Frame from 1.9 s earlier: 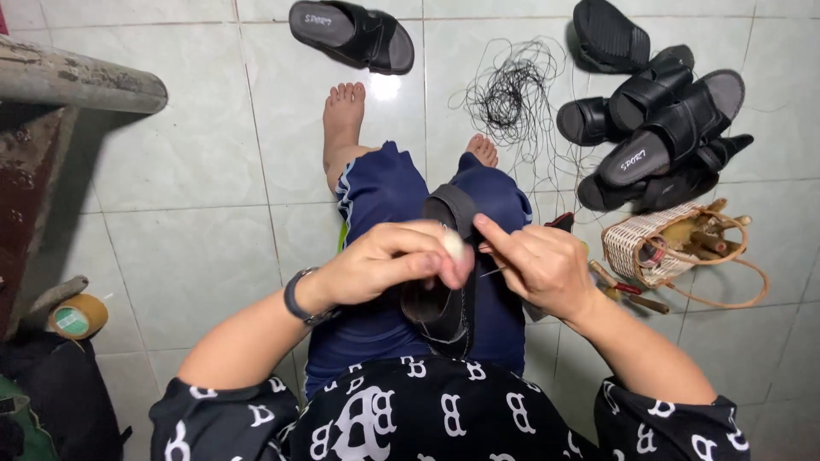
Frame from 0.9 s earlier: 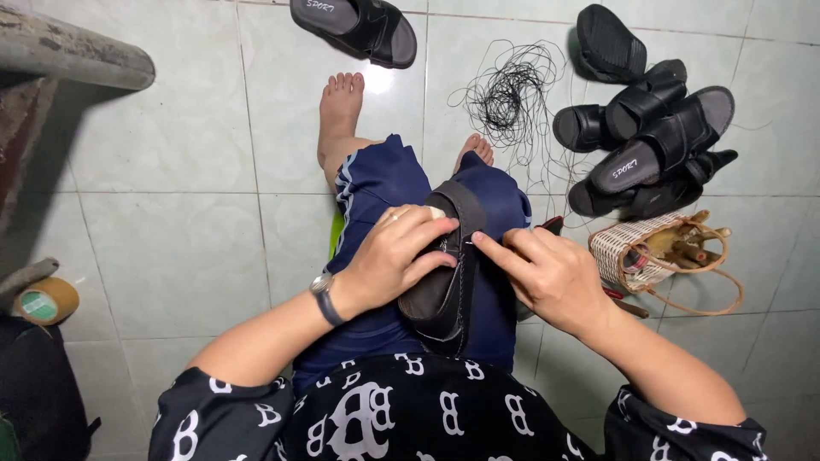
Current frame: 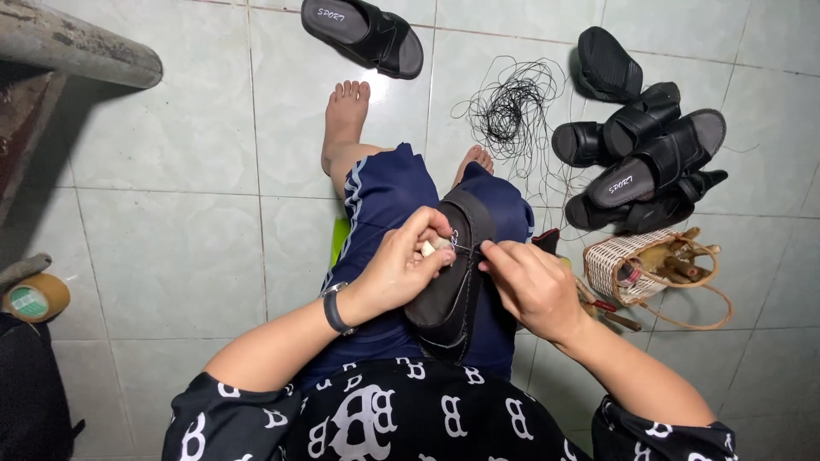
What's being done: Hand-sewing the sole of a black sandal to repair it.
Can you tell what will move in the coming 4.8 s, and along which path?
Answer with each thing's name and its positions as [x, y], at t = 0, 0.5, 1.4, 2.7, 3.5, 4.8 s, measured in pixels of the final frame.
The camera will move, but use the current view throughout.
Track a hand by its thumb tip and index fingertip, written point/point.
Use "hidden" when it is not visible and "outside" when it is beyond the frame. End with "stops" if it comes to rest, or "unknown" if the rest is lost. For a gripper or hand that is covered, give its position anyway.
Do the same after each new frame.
wooden-handled sewing awl: [484, 254] [549, 264] [666, 283] [525, 272] hidden [482, 245]
left hand: [454, 254]/[454, 233] [483, 260]/[482, 224] [378, 193]/[366, 198] [469, 259]/[475, 254] [478, 258]/[475, 226] [453, 246]/[453, 223]
right hand: [489, 264]/[483, 244] [518, 293]/[508, 262] [689, 242]/[701, 247] [507, 280]/[502, 242] [523, 258]/[497, 239] [496, 256]/[483, 240]

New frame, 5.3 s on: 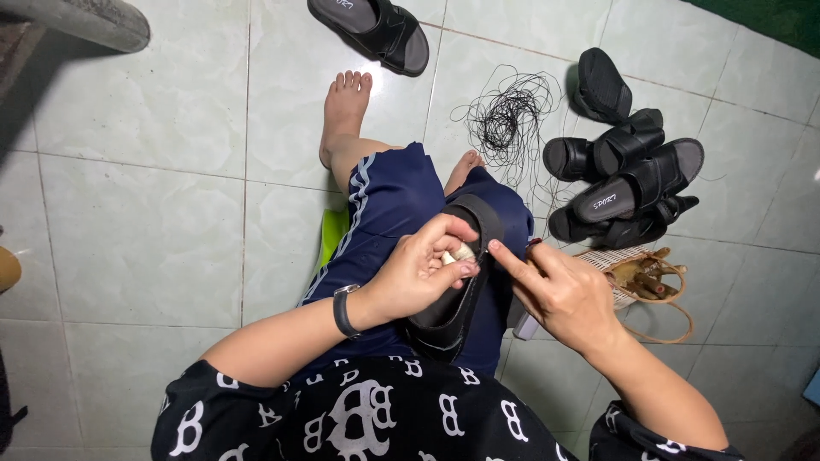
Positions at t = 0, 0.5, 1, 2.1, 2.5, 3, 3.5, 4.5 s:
black slide sandal: [456, 284] [464, 285] [463, 290] [468, 284] [464, 280] [465, 271] [473, 289] [465, 284]
wooden-handled sewing awl: hidden hidden hidden hidden [541, 271] [515, 267] [546, 257] [498, 247]
black sewing thread strand: hidden hidden hidden [502, 250] hidden hidden hidden [478, 247]
left hand: [477, 269]/[476, 235] [486, 270]/[490, 222] [481, 283]/[484, 233] [465, 244]/[459, 242] [406, 208]/[418, 178] [469, 217]/[469, 228] [488, 252]/[494, 252] [482, 263]/[462, 248]
right hand: [519, 270]/[496, 247] [515, 281]/[509, 259] [485, 270]/[479, 269] [525, 253]/[517, 247] [513, 267]/[524, 228] [505, 244]/[498, 226] [524, 254]/[526, 228] [514, 251]/[503, 242]

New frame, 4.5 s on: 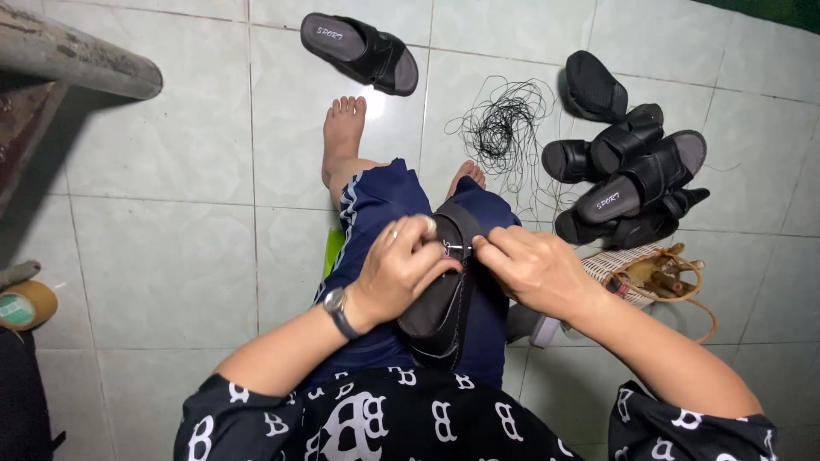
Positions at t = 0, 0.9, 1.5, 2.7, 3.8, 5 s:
wooden-handled sewing awl: [477, 250] [506, 260] [526, 267] [540, 283] [514, 271] [495, 274]
black sewing thread strand: [455, 251] [483, 251] [501, 251] hidden hidden hidden
left hand: [460, 266]/[440, 253] [479, 259]/[482, 239] [470, 277]/[459, 225] [485, 285]/[471, 239] [456, 283]/[452, 244] [460, 267]/[463, 247]
right hand: [491, 252]/[482, 245] [518, 267]/[482, 244] [496, 272]/[494, 269] [518, 285]/[536, 252] [489, 272]/[495, 245] [474, 268]/[472, 271]

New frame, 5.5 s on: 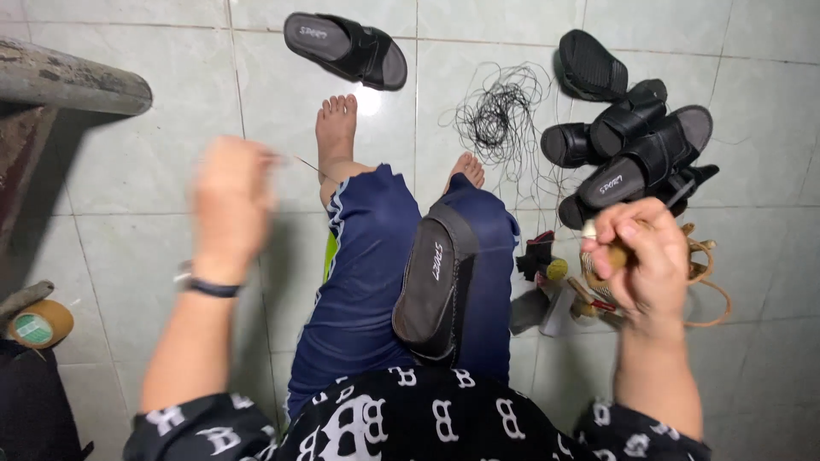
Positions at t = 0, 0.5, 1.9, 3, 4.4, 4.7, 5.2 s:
black slide sandal: [433, 284] [430, 296] [430, 287] [433, 293] [427, 299] [410, 315] [409, 313]
wooden-handled sewing awl: [615, 256] hidden hidden hidden [477, 313] [452, 326] [443, 277]
black sewing thread strand: [307, 165] hidden hidden hidden [308, 219] hidden hidden
left hand: [270, 166]/[284, 172] [435, 275]/[443, 289] [441, 269]/[437, 232] [465, 269]/[461, 234] [280, 215]/[268, 200] [414, 306]/[377, 242] [433, 298]/[408, 230]
right hand: [617, 219]/[621, 223] [488, 249]/[479, 228] [507, 247]/[473, 238] [504, 258]/[473, 240] [442, 312]/[465, 287] [426, 327]/[435, 304] [456, 291]/[432, 262]

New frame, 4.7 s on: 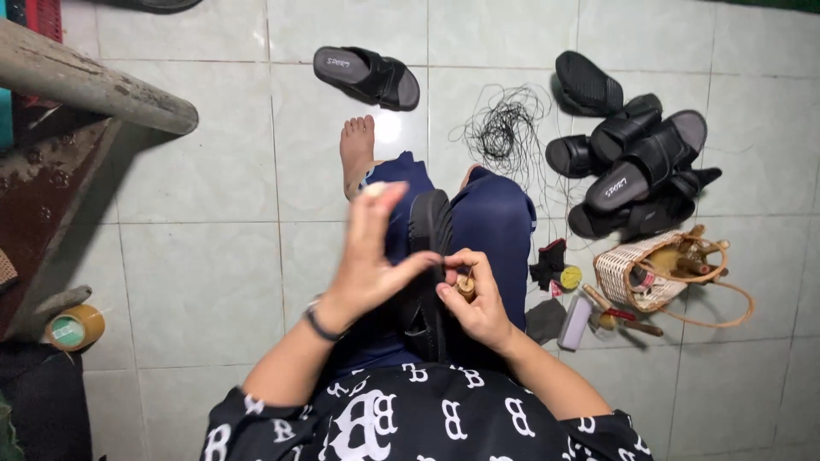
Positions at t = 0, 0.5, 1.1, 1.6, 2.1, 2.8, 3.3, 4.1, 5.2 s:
black slide sandal: [425, 279] [424, 264] [415, 265] [413, 258] [416, 253] [422, 248] [427, 248] [428, 256] [445, 254]
wooden-handled sewing awl: [465, 284] [455, 226] [479, 217] [473, 218] [467, 219] hidden hidden hidden [550, 233]
left hand: [429, 247]/[396, 182] [446, 247]/[422, 184] [427, 251]/[425, 191] [428, 241]/[429, 185] [433, 240]/[433, 184] [416, 224]/[422, 216] [427, 231]/[430, 196] [474, 239]/[466, 187] [483, 254]/[478, 182]
right hand: [441, 286]/[449, 265] [467, 239]/[444, 211] [473, 227]/[445, 212] [467, 234]/[439, 206] [466, 233]/[445, 198] [468, 223]/[458, 205] [469, 220]/[455, 202] [519, 232]/[485, 205] [529, 234]/[530, 216]

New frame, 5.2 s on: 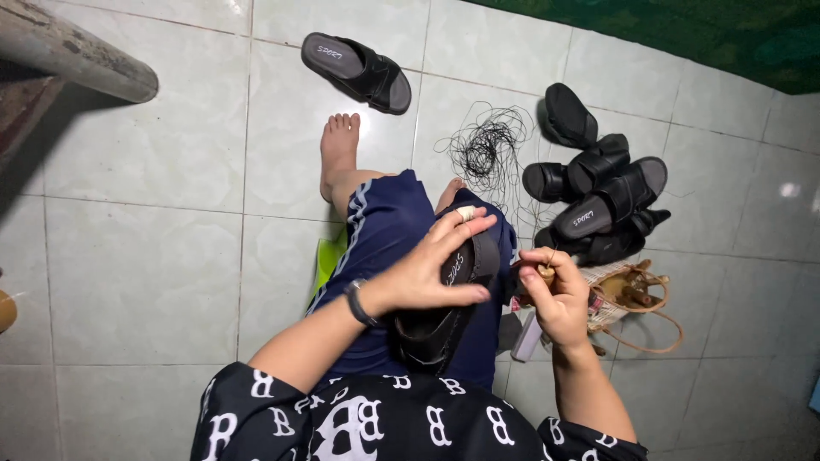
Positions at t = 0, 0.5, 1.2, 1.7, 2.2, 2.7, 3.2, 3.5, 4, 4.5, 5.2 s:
black slide sandal: [448, 289] [475, 317] [474, 322] [478, 322] [474, 320] [479, 322] [484, 321] [478, 317] [478, 316] [463, 319] [472, 367]
wooden-handled sewing awl: [545, 273] [545, 301] [567, 297] [568, 294] [576, 290] [557, 291] [561, 308] [552, 300] [552, 299] [566, 312] [540, 334]
left hand: [486, 293]/[490, 220] [545, 268]/[549, 243] [543, 270]/[548, 243] [551, 277]/[556, 248] [538, 272]/[546, 244] [531, 300]/[540, 240] [528, 318]/[540, 245] [524, 313]/[535, 243] [522, 314]/[534, 242] [488, 311]/[506, 252] [491, 391]/[516, 321]
right hand: [524, 271]/[527, 253] [532, 297]/[535, 278] [548, 288]/[553, 279] [547, 294]/[551, 277] [560, 281]/[564, 274] [535, 281]/[540, 267] [557, 310]/[553, 292] [555, 303]/[550, 286] [553, 306]/[544, 285] [538, 304]/[541, 284] [517, 331]/[508, 327]

